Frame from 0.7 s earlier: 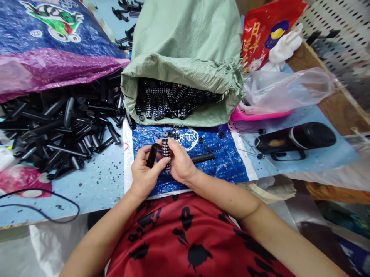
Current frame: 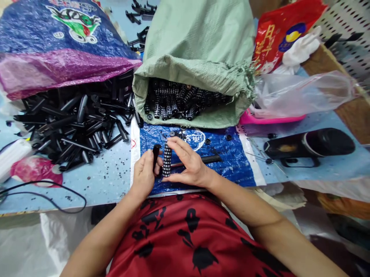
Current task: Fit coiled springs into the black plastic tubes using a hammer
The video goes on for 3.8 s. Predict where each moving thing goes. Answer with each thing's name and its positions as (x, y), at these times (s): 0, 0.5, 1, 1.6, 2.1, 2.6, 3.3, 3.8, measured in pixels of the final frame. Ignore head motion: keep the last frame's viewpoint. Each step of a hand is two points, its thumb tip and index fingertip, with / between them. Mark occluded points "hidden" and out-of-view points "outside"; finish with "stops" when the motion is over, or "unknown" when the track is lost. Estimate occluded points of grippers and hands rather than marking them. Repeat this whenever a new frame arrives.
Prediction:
small hammer with black grip: (180, 165) (180, 165) (176, 152) (167, 178) (180, 163) stops
black plastic tube: (156, 158) (161, 162) (148, 157) (134, 166) hidden hidden hidden hidden
black plastic tube: hidden hidden hidden hidden hidden (113, 128) (153, 159) (155, 153)
black and silver coiled spring: hidden hidden hidden hidden hidden (197, 110) (190, 140) (164, 148)
left hand: (157, 151)/(163, 157) (163, 156)/(160, 153) (153, 162)/(147, 159) (135, 174)/(126, 173) (131, 129)/(120, 140) (119, 132)/(114, 127) (156, 147)/(157, 148) (171, 156)/(164, 158)
right hand: (164, 182)/(168, 143) (164, 186)/(162, 148) (176, 156)/(173, 156) (168, 180)/(169, 178) (192, 112)/(192, 115) (199, 118)/(202, 109) (196, 120)/(180, 127) (164, 179)/(169, 131)

